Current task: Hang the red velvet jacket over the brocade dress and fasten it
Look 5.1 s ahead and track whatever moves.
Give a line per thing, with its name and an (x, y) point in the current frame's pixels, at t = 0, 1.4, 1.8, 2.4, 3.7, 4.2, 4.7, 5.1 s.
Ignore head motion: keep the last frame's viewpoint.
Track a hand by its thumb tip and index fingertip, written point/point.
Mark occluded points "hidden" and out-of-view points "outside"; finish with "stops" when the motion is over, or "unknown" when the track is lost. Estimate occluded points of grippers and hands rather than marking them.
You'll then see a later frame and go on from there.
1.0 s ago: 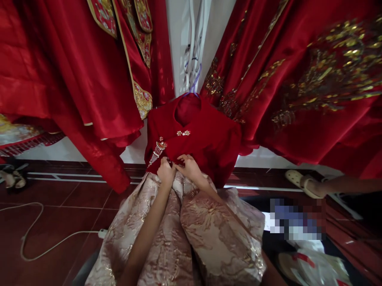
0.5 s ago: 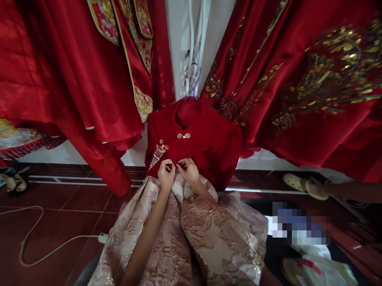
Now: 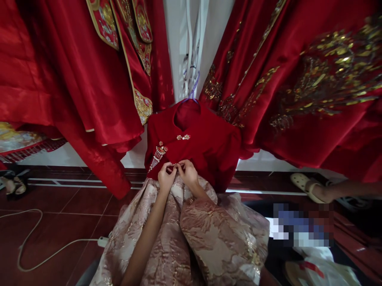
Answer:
left hand: (175, 168)/(173, 164) (173, 170)/(170, 165) (174, 168)/(172, 166) (176, 169)/(174, 167) (180, 171)/(179, 171) (165, 151)/(166, 150) (167, 150)/(167, 148) (174, 145)/(176, 150)
right hand: (179, 165)/(179, 165) (177, 167)/(177, 163) (180, 167)/(178, 162) (180, 168)/(180, 165) (180, 172)/(181, 165) (185, 171)/(184, 167) stops

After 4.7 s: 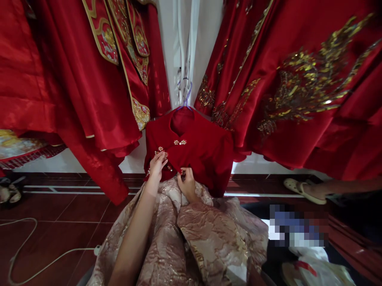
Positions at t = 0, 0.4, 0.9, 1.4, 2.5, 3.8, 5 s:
red velvet jacket: (187, 151) (188, 152) (192, 150) (191, 149) (188, 128) (144, 184) (143, 176)
pink-gold brocade dress: (178, 232) (178, 232) (178, 232) (178, 232) (178, 232) (180, 212) (179, 210)
left hand: (164, 154)/(164, 153) (170, 149)/(173, 154) (186, 145)/(184, 143) (179, 143)/(179, 143) (152, 124)/(154, 121) (151, 175)/(147, 175) (143, 140)/(145, 141)
right hand: (180, 175)/(180, 171) (182, 175)/(182, 172) (191, 176)/(190, 173) (201, 159)/(199, 158) (217, 130)/(223, 124) (225, 129)/(230, 137) (230, 144)/(230, 148)

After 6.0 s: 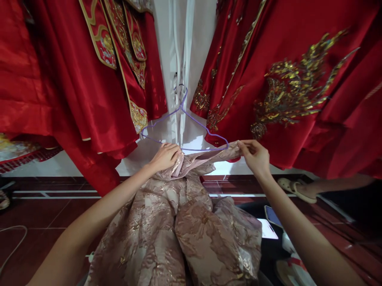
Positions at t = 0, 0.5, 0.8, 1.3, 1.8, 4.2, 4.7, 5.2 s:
red velvet jacket: hidden hidden hidden hidden hidden hidden (139, 166) (135, 155)
pink-gold brocade dress: (176, 216) (177, 217) (177, 215) (177, 215) (176, 216) (176, 205) (179, 206) (180, 207)
left hand: (179, 153)/(180, 155) (194, 153)/(193, 157) (191, 145)/(192, 148) (144, 147)/(146, 149) (144, 142)/(146, 142) unknown
right hand: (239, 144)/(239, 144) (220, 123)/(219, 124) (217, 115)/(218, 113) (216, 114)/(219, 109) (215, 115)/(218, 111) (209, 121)/(211, 122) (208, 120)/(212, 122) (208, 124)/(210, 124)

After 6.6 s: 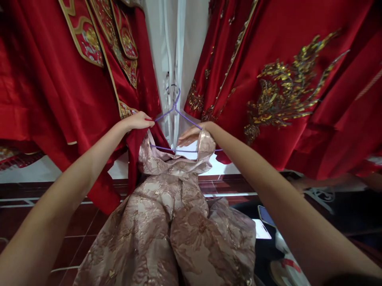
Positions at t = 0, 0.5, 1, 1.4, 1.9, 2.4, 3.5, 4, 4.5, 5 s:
red velvet jacket: (136, 143) (156, 138) (175, 136) (177, 136) (176, 136) (181, 144) (179, 138) (179, 139) (184, 144) (181, 148)
left hand: (153, 125)/(151, 128) (151, 121)/(152, 124) (152, 123)/(151, 123) (153, 126)/(152, 122) (144, 135)/(140, 129) (170, 153)/(170, 148) (166, 152)/(165, 147) (171, 153)/(170, 151) (171, 153)/(173, 149) (168, 160)/(172, 154)
right hand: (180, 139)/(181, 137) (167, 142)/(165, 146) (205, 127)/(205, 123) (221, 136)/(226, 129) (195, 130)/(200, 128) (171, 146)/(172, 145) (176, 150)/(175, 146) (174, 150)/(171, 144) (171, 151)/(174, 142) (180, 172)/(179, 162)

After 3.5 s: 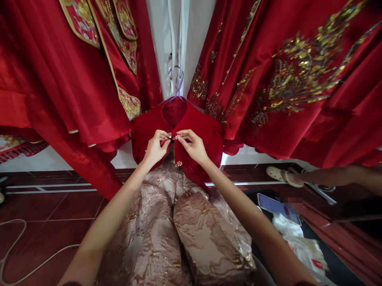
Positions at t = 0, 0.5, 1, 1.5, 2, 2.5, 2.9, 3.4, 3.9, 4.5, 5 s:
red velvet jacket: (182, 127) (183, 128) (187, 133) (183, 138) (182, 136) (181, 139) (181, 139) (180, 140) (180, 141) stops
left hand: (169, 141)/(168, 137) (173, 142)/(173, 140) (174, 142)/(176, 138) (171, 149)/(175, 143) (168, 141)/(173, 141) (149, 151)/(150, 148) (151, 150)/(152, 147) (154, 150)/(154, 147) (154, 163)/(149, 157) (165, 180)/(167, 178) (161, 173)/(158, 166)
right hand: (179, 139)/(178, 135) (177, 138)/(174, 133) (174, 140)/(177, 131) (183, 161)/(181, 151) (174, 154)/(174, 150) (155, 157)/(157, 148) (157, 150)/(155, 144) (158, 147)/(156, 141) (168, 158)/(166, 157) (172, 172)/(174, 170) (165, 170)/(166, 166)

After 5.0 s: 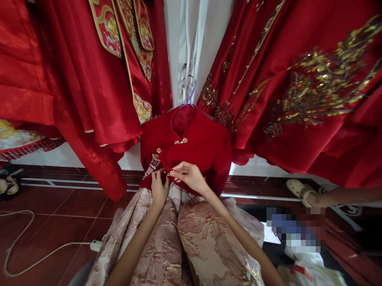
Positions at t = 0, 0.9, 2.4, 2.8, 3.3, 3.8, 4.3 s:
red velvet jacket: (187, 149) (187, 149) (183, 160) (178, 148) (182, 149) stops
left hand: (167, 178)/(164, 171) (164, 175)/(164, 172) (168, 170)/(163, 175) (160, 162)/(156, 163) (163, 169)/(160, 169) (167, 174)/(165, 173) (174, 178)/(174, 172)
right hand: (172, 174)/(173, 171) (169, 172)/(167, 169) (173, 181)/(169, 175) (165, 166)/(163, 161) (164, 169)/(165, 164) (167, 171)/(167, 171) (176, 178)/(176, 179)

